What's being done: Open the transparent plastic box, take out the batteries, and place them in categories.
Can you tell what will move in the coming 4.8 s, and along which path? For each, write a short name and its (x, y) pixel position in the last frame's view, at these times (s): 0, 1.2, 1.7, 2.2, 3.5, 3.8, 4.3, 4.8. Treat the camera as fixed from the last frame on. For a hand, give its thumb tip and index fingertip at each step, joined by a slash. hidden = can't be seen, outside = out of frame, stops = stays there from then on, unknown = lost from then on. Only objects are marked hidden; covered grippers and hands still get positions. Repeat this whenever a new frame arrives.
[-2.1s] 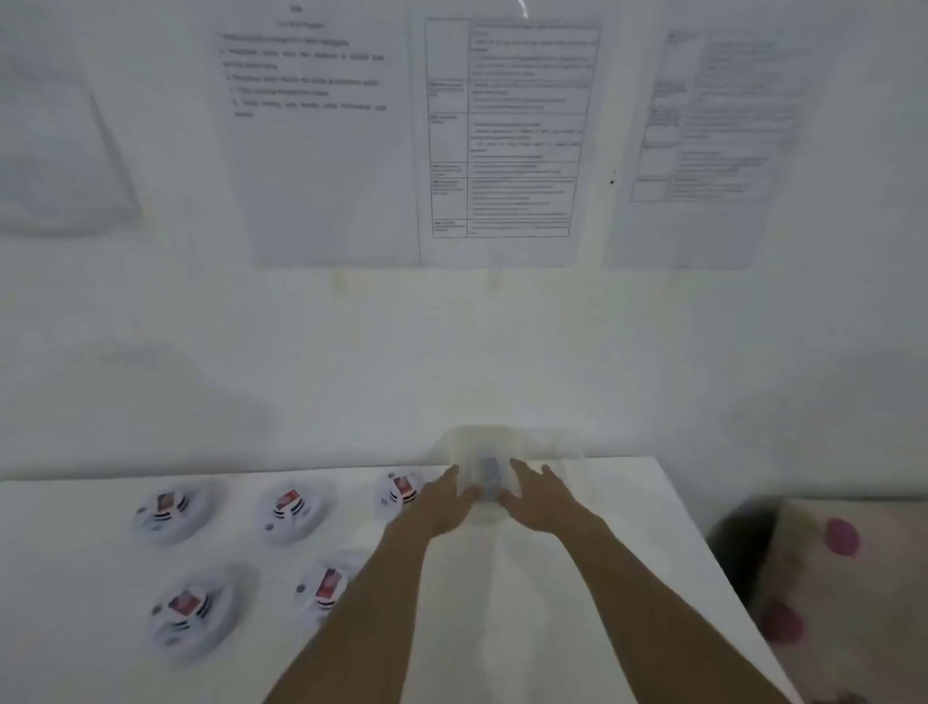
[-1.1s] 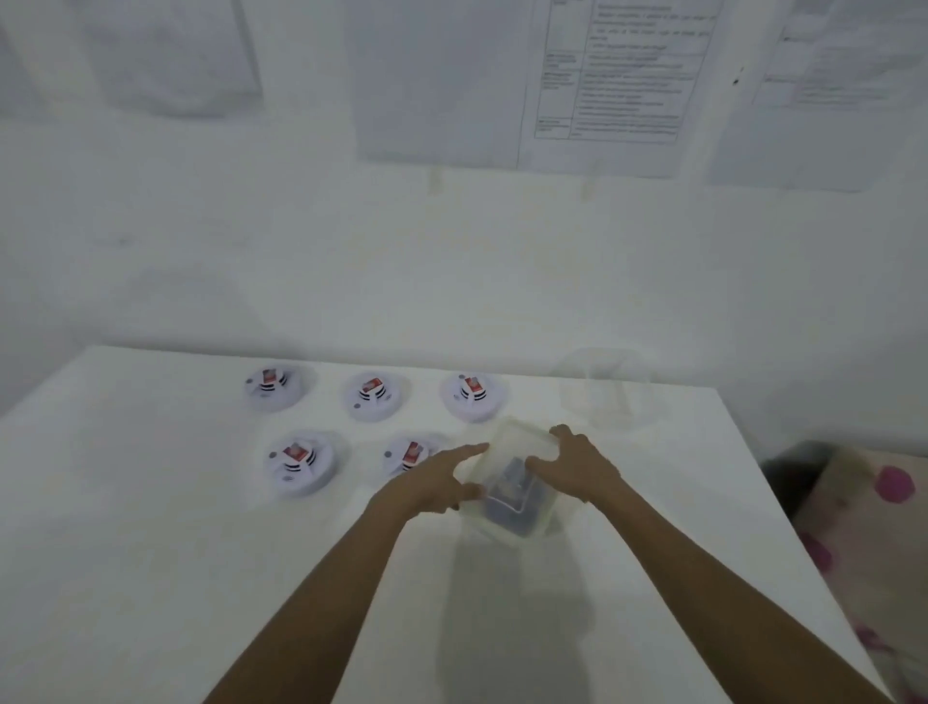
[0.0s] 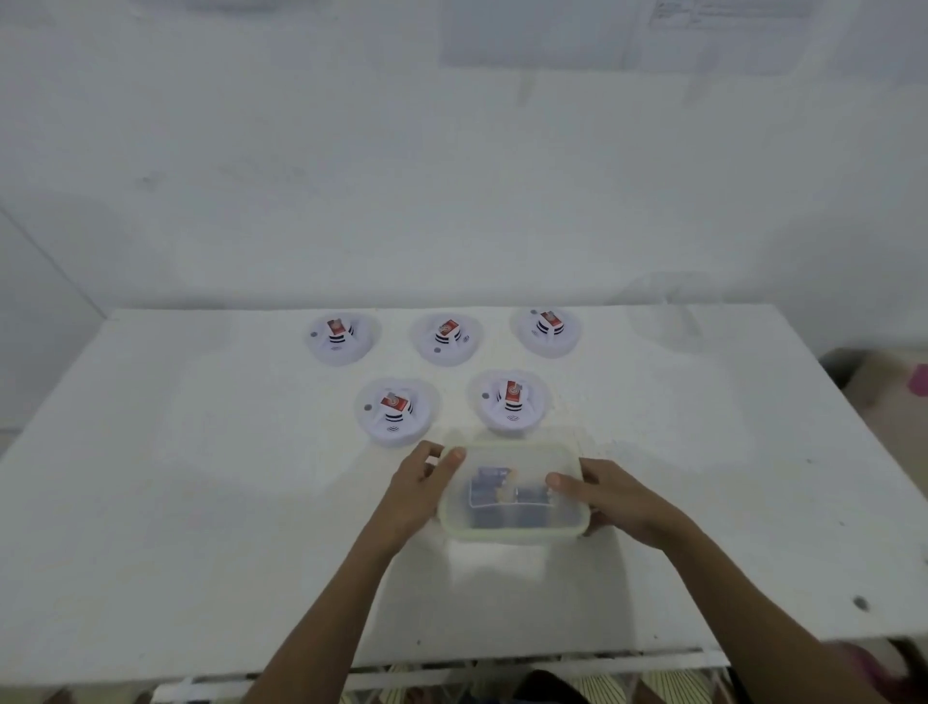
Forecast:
transparent plastic battery box: (512, 501) (558, 496) (541, 491) (540, 488) (546, 498) (546, 498) (544, 493) (624, 408)
clear lid with green rim: (512, 489) (547, 491) (530, 491) (532, 489) (566, 430) (567, 439) (591, 444) (707, 384)
left hand: (461, 447)/(456, 465) (512, 468)/(497, 460) (506, 461)/(504, 447) (507, 457)/(503, 450) (490, 417)/(509, 416) (492, 430)/(490, 401) (510, 475)/(507, 451) (579, 388)/(571, 370)
right hand: (547, 472)/(541, 479) (578, 462)/(581, 477) (571, 480)/(553, 491) (572, 480)/(556, 481) (619, 422)/(621, 378) (620, 431)/(610, 412) (645, 426)/(633, 411) (772, 382)/(755, 356)

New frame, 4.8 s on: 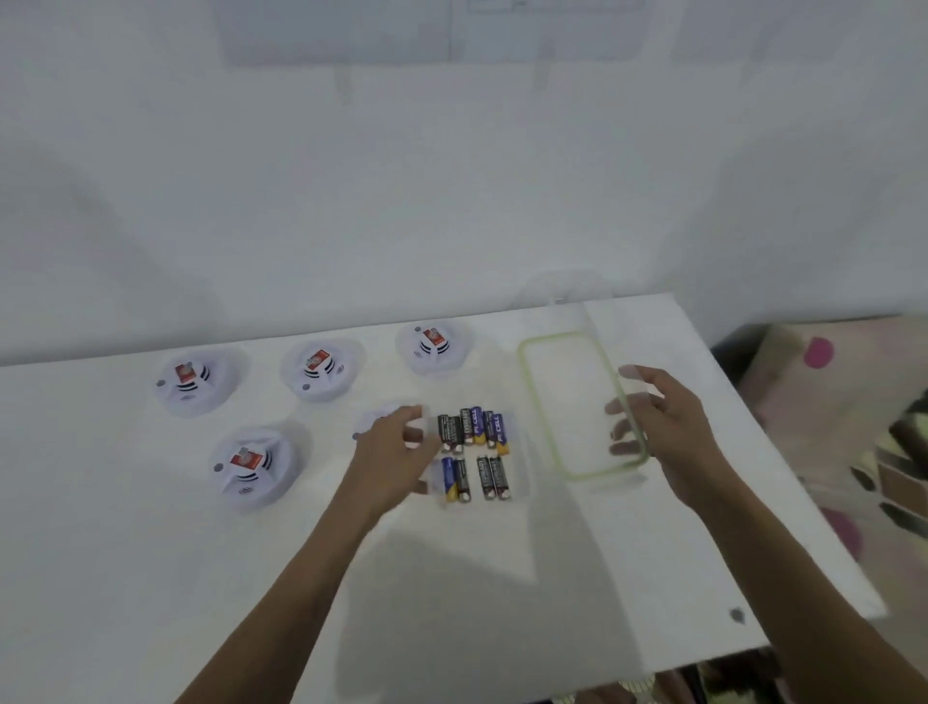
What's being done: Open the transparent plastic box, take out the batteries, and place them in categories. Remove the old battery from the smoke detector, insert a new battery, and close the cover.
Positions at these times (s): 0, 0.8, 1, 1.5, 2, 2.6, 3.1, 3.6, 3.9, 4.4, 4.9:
transparent plastic battery box: (477, 454) (527, 326) (529, 325) (525, 319) stops
clear lid with green rim: (580, 405) (668, 309) (656, 317) (646, 323) stops
round white smoke detector: (384, 428) (384, 428) (384, 428) (384, 428) (384, 428) (384, 428) (386, 435) (398, 436) (436, 424) stops
left hand: (437, 431)/(433, 407) (496, 317)/(484, 306) (495, 319)/(481, 308) (497, 305)/(481, 298) (491, 310)/(483, 301) (376, 373)/(380, 363) (367, 435)/(355, 408) (387, 414)/(367, 400) (419, 390)/(418, 387) (408, 398)/(455, 389) (393, 397)/(437, 396)
right hand: (637, 402)/(622, 374) (713, 315)/(700, 296) (697, 323)/(691, 303) (677, 314)/(687, 300) (660, 297)/(659, 283) (505, 349)/(496, 342) (420, 432)/(423, 413) (435, 431)/(430, 423) (461, 408)/(452, 396) (449, 417)/(467, 395) (416, 421)/(463, 381)

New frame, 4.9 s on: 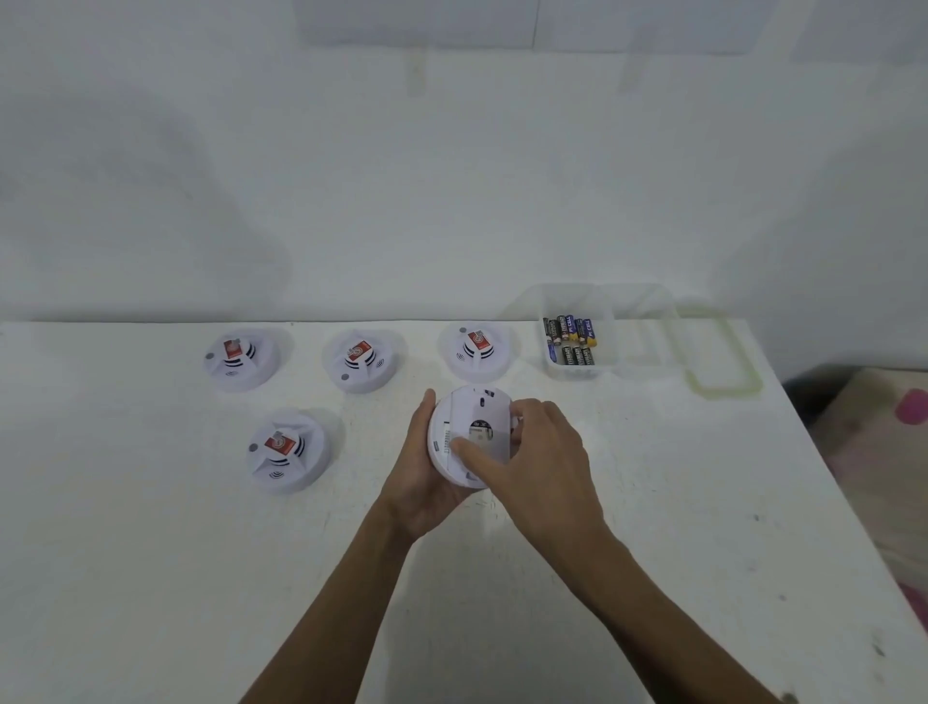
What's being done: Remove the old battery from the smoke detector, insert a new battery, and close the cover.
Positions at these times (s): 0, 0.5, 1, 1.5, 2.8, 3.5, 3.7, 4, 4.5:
round white smoke detector: (473, 437) (472, 435) (468, 436) (450, 430) (452, 441) (463, 440) (458, 441) (456, 436) (448, 436)
white oblong detector cover plate: (481, 431) (481, 431) (489, 426) (550, 426) hidden (553, 465) stops
right hand: (452, 437)/(505, 397) (444, 440)/(509, 397) (467, 427)/(496, 407) (551, 405)/(556, 415) (478, 431)/(475, 422) (453, 416)/(465, 427) (475, 403)/(497, 408) (469, 405)/(489, 408) (465, 413)/(460, 410)

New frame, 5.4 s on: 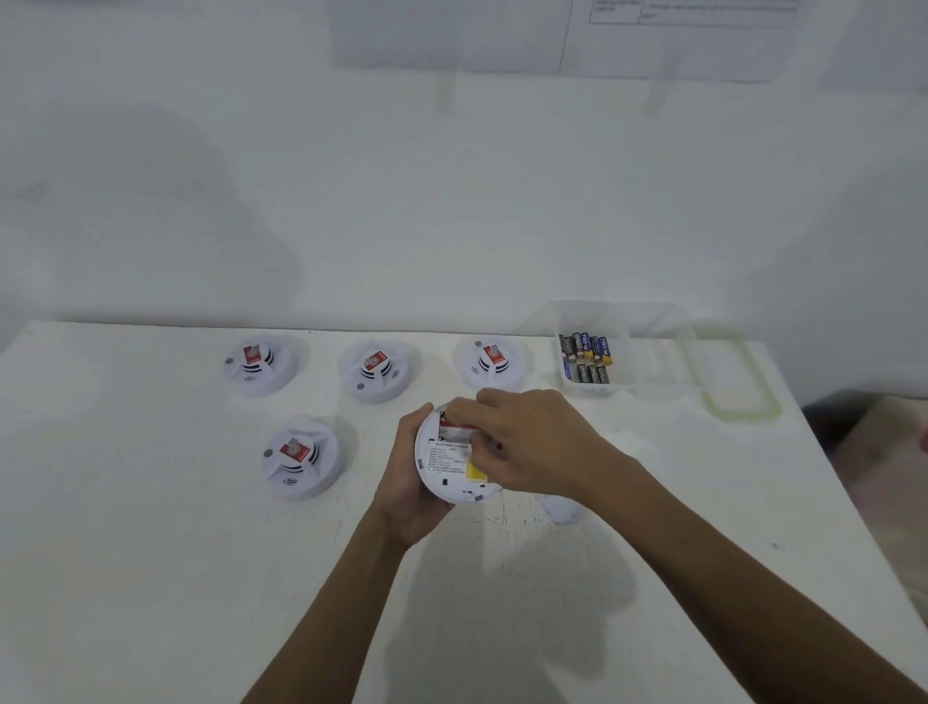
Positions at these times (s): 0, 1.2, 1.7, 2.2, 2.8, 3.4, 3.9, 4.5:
round white smoke detector: (461, 453) (475, 449) (474, 441) (473, 435) (468, 437) (461, 444) stops
red AA battery: (448, 421) (533, 366) (658, 356) (653, 373) hidden hidden hidden hidden
left hand: (438, 413)/(473, 414) (460, 407)/(501, 411) (458, 403)/(501, 404) (454, 399)/(497, 400) (451, 400)/(491, 400) (443, 417)/(487, 418) (438, 417)/(488, 418) (439, 406)/(484, 406)
right hand: (472, 432)/(451, 417) (520, 385)/(530, 373) (648, 343)/(650, 341) (646, 363)/(644, 366) (608, 359)/(598, 363) (593, 368)/(603, 367) (576, 370)/(593, 362) (582, 370)/(586, 355)

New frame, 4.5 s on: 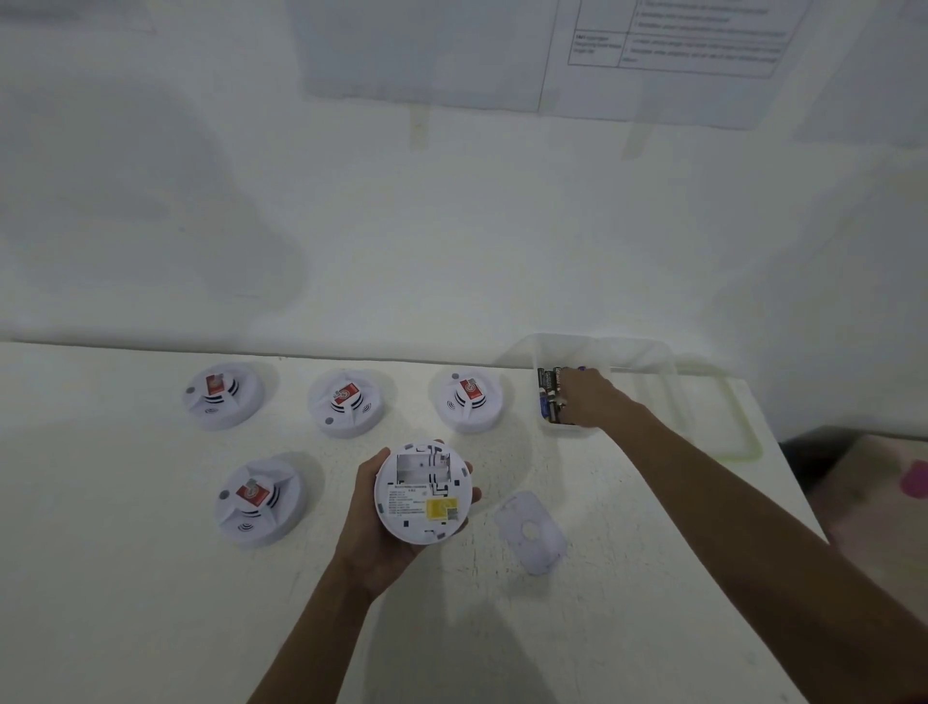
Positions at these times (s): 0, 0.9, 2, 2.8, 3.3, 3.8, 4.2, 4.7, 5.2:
round white smoke detector: (423, 492) (419, 493) (420, 501) (429, 506) (428, 512) (436, 510) (438, 509) (426, 502) (426, 502)
black Eveready AA battery: hidden hidden (533, 453) (472, 454) (438, 473) (431, 488) (433, 485) (430, 467) (428, 468)
black Eveready AA battery: hidden hidden (559, 497) hidden hidden (459, 461) (466, 458) (477, 470) (484, 476)
left hand: (405, 453)/(455, 451) (396, 455)/(445, 448) (402, 463)/(452, 455) (402, 471)/(456, 460) (398, 484)/(432, 476) (406, 483)/(449, 466) (406, 494)/(450, 463) (399, 468)/(443, 456) (398, 486)/(447, 466)
right hand: (562, 407)/(566, 391) (569, 397)/(567, 399) (527, 446)/(512, 446) (482, 444)/(484, 432) (433, 481)/(425, 461) (442, 522)/(418, 474) (441, 509)/(423, 481) (453, 464)/(439, 413) (454, 468)/(444, 451)

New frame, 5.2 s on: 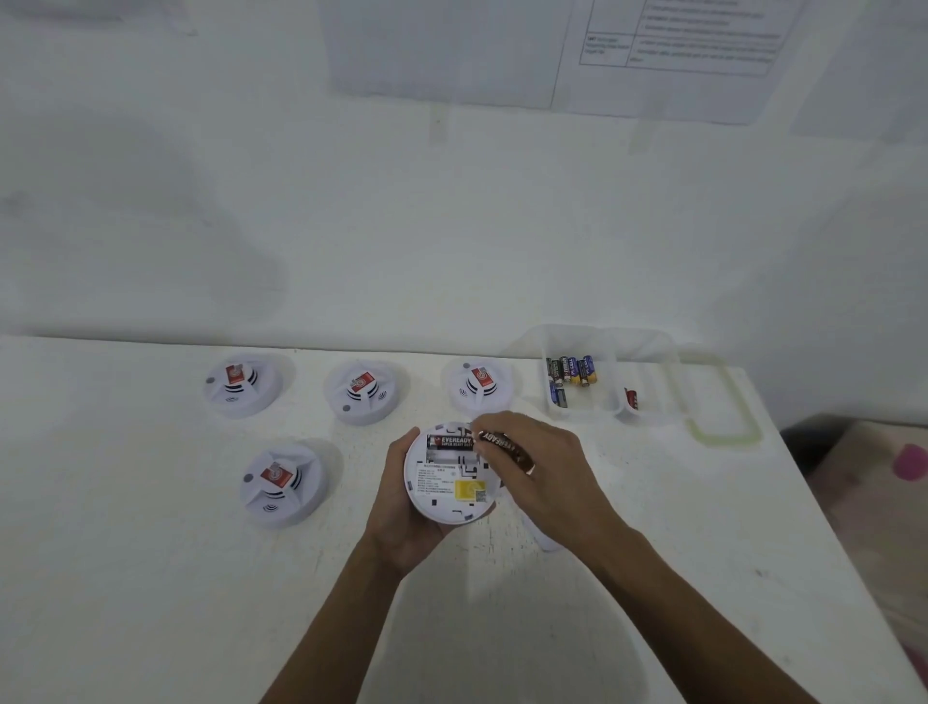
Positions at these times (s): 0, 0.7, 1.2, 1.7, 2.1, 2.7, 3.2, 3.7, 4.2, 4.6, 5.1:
white oblong detector cover plate: (542, 534) hidden hidden hidden hidden (537, 499) (543, 482) (571, 440) (503, 454) (486, 465) (478, 464)
black Eveready AA battery: (506, 447) (478, 443) (475, 448) (459, 451) (459, 447) (457, 449) (459, 451) (460, 451) (452, 452) hidden hidden
left hand: (427, 457)/(468, 442) (430, 444)/(471, 430) (431, 440)/(470, 426) (439, 445)/(478, 433) (439, 431)/(478, 428) (444, 430)/(489, 428) (441, 432)/(487, 426) (443, 433)/(487, 430) (444, 443)/(474, 426) (447, 428)/(481, 428) (440, 431)/(469, 434)
right hand: (478, 440)/(467, 425) (490, 444)/(488, 430) (495, 449)/(501, 446) (481, 463)/(488, 453) (476, 474)/(485, 457) (517, 506)/(552, 477) (534, 478)/(540, 502) (569, 425)/(540, 437) (468, 477)/(502, 432) (445, 482)/(486, 455) (438, 477)/(476, 448)

